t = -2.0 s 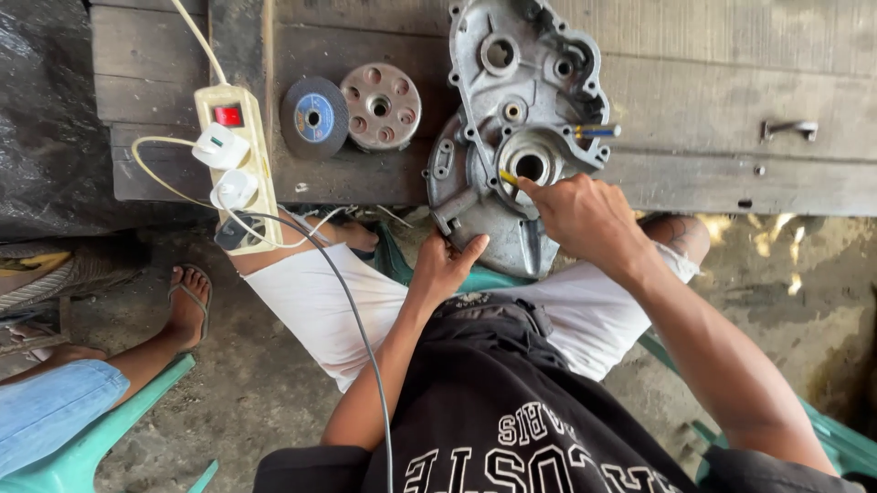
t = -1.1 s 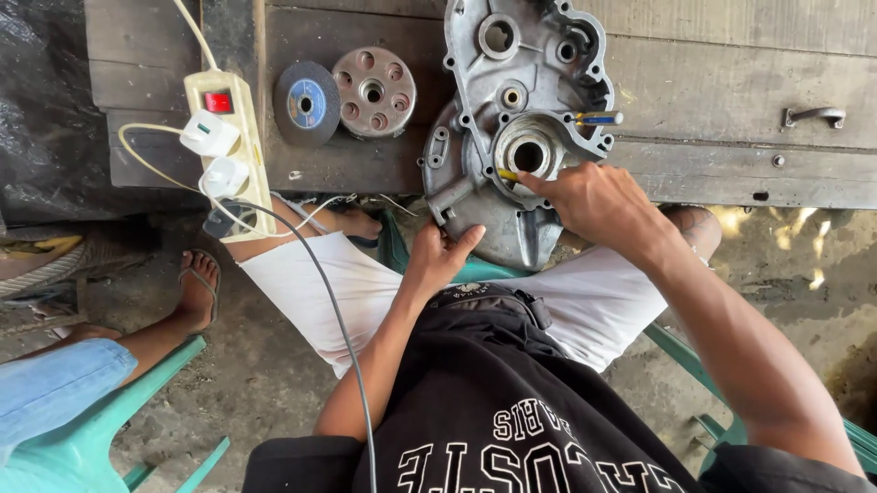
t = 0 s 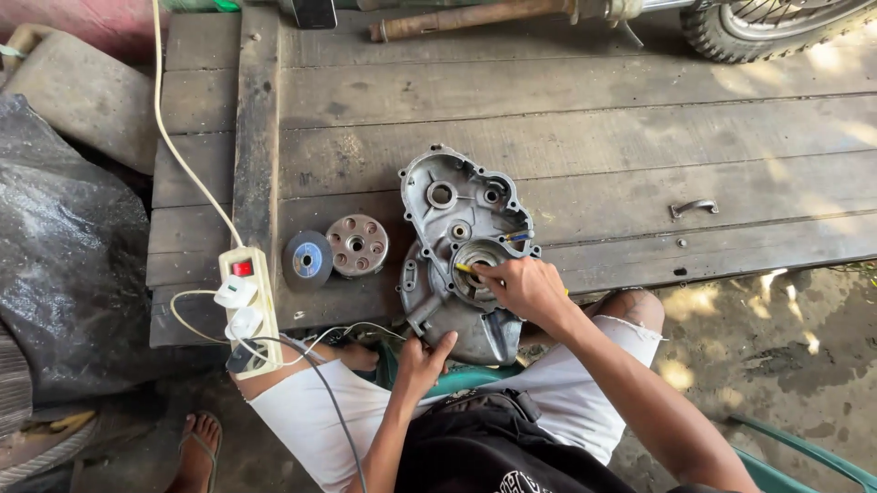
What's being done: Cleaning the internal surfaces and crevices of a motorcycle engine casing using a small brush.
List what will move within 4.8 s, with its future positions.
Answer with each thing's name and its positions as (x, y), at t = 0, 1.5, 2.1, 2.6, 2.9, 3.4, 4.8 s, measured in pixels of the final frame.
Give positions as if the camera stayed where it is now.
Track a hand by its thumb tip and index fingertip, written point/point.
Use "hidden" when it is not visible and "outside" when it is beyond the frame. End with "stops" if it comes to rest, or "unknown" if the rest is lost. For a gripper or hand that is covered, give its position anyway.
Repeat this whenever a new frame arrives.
small yellow brush: (469, 270) (471, 267) (469, 267) (468, 265) (471, 262) (497, 254) (466, 272)
right hand: (488, 281)/(482, 277) (488, 275)/(484, 265) (491, 279)/(489, 279) (488, 279)/(484, 279) (487, 275)/(484, 275) (513, 274)/(505, 270) (488, 281)/(482, 277)

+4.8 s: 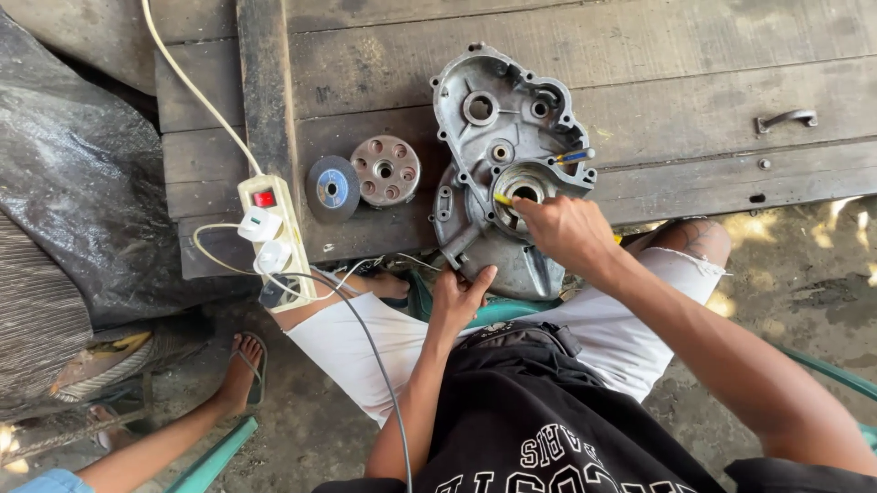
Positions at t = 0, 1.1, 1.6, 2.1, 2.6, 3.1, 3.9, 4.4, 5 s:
small yellow brush: (508, 201) (517, 189) (518, 218) (512, 216) (515, 195) (545, 179) (559, 187) (517, 212) (515, 200)
right hand: (534, 211)/(526, 207) (538, 202)/(536, 202) (535, 220)/(529, 215) (535, 218)/(523, 213) (534, 201)/(524, 196) (568, 200)/(552, 183) (582, 208)/(565, 198) (539, 213)/(534, 212) (538, 204)/(532, 198)

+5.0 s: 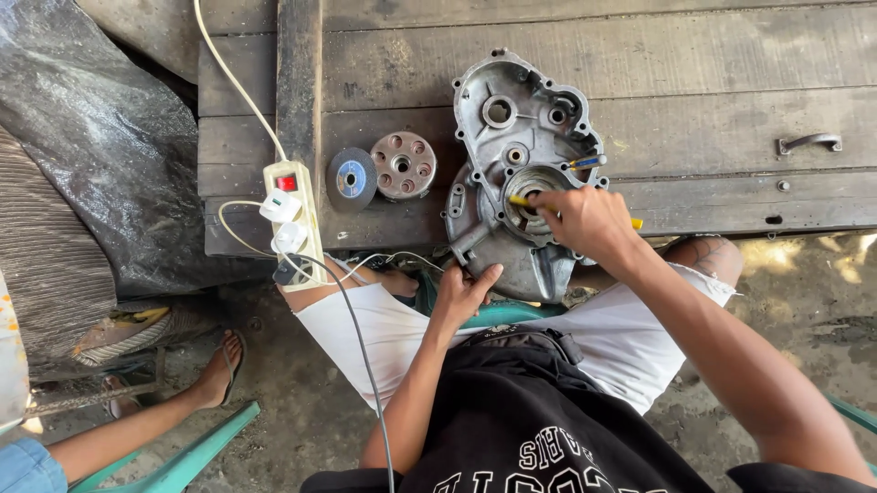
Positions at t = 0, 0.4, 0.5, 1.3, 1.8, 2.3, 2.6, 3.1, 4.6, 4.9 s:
small yellow brush: (525, 201) (529, 191) (523, 208) (530, 189) (531, 186) (527, 187) (523, 186) (523, 195) (561, 193) (547, 193)
left hand: (503, 265)/(483, 271) (503, 266)/(486, 273) (503, 265)/(488, 273) (498, 265)/(491, 275) (494, 262)/(485, 269) (488, 261)/(477, 269) (486, 263)/(475, 269) (487, 262)/(475, 265) (497, 263)/(486, 281) (498, 265)/(471, 299)

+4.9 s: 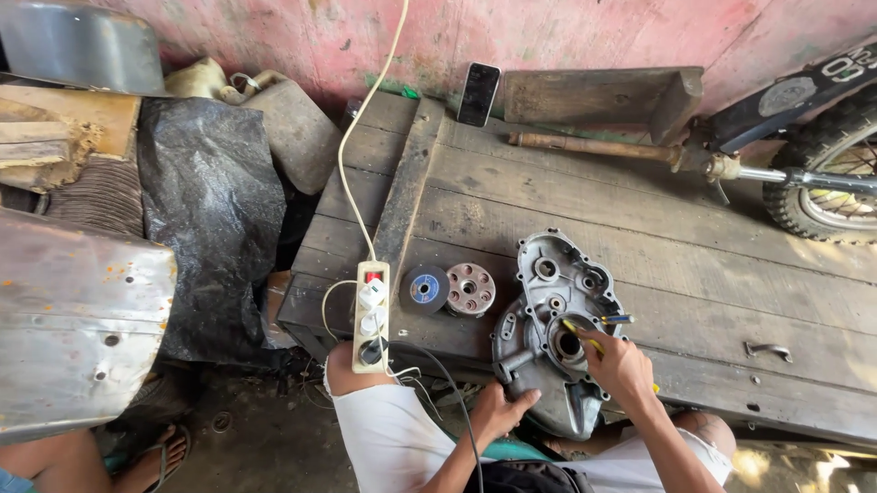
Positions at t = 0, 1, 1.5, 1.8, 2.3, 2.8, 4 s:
small yellow brush: (586, 338) (577, 336) (572, 336) (568, 347) (562, 349) (564, 347) (596, 348)
left hand: (542, 390)/(512, 419) (541, 394)/(521, 395) (534, 396)/(516, 395) (540, 393)/(526, 402) (539, 388)/(520, 386) (528, 387)/(507, 373) (532, 391)/(517, 376)
right hand: (591, 347)/(580, 337) (594, 357)/(583, 351) (588, 356)/(578, 348) (588, 355)/(577, 346) (585, 355)/(578, 349) (588, 356)/(578, 347) (610, 361)/(601, 350)

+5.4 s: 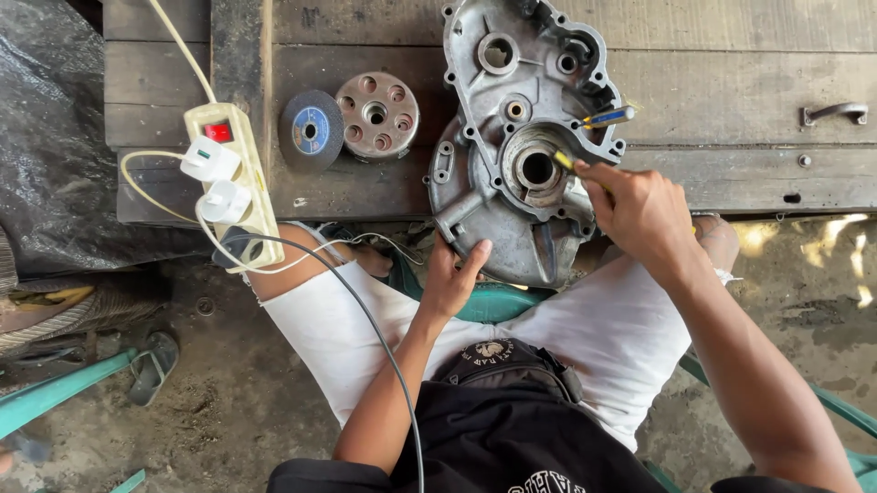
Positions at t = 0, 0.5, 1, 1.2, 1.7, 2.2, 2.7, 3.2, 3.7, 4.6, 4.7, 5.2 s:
small yellow brush: (571, 164) (574, 185) (568, 186) (561, 153) (569, 160) (581, 162) (551, 145) (525, 175) (585, 201) (557, 182) (556, 174) (551, 198)
left hand: (482, 246)/(460, 218) (484, 246)/(462, 220) (484, 246)/(462, 219) (484, 246)/(462, 219) (486, 246)/(462, 216) (487, 245)/(465, 217) (488, 244)/(467, 219) (487, 245)/(466, 219) (490, 246)/(475, 235) (487, 246)/(471, 219) stops
right hand: (593, 188)/(585, 184) (601, 201)/(588, 198) (597, 198)/(586, 195) (587, 179)/(577, 171) (588, 179)/(575, 169) (599, 182)/(589, 173) (576, 173)/(557, 155) (546, 188)/(537, 178) (594, 218)/(585, 179) (579, 195)/(563, 178) (578, 194)/(564, 174) (571, 206)/(558, 194)

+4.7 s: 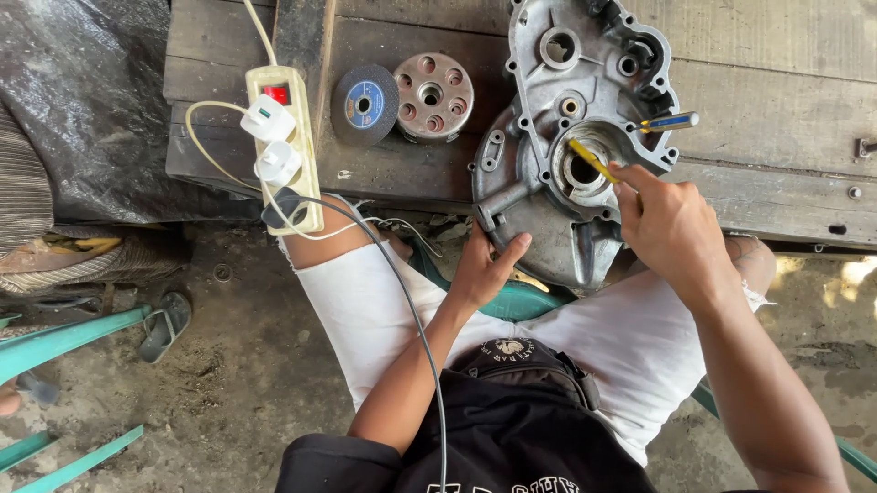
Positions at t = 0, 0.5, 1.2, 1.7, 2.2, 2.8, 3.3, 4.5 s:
small yellow brush: (604, 171) (596, 196) (605, 165) (624, 165) (623, 169) (623, 171) (625, 173) (629, 188)
left hand: (526, 237)/(509, 210) (527, 238)/(510, 215) (526, 237)/(509, 219) (525, 236)/(510, 220) (525, 237)/(502, 209) (522, 237)/(494, 203) stops
right hand: (625, 194)/(612, 173) (617, 205)/(603, 192) (625, 181)/(620, 167) (641, 184)/(637, 168) (637, 188)/(634, 176) (635, 188)/(635, 178) (634, 193)/(634, 182) (639, 205)/(638, 194)

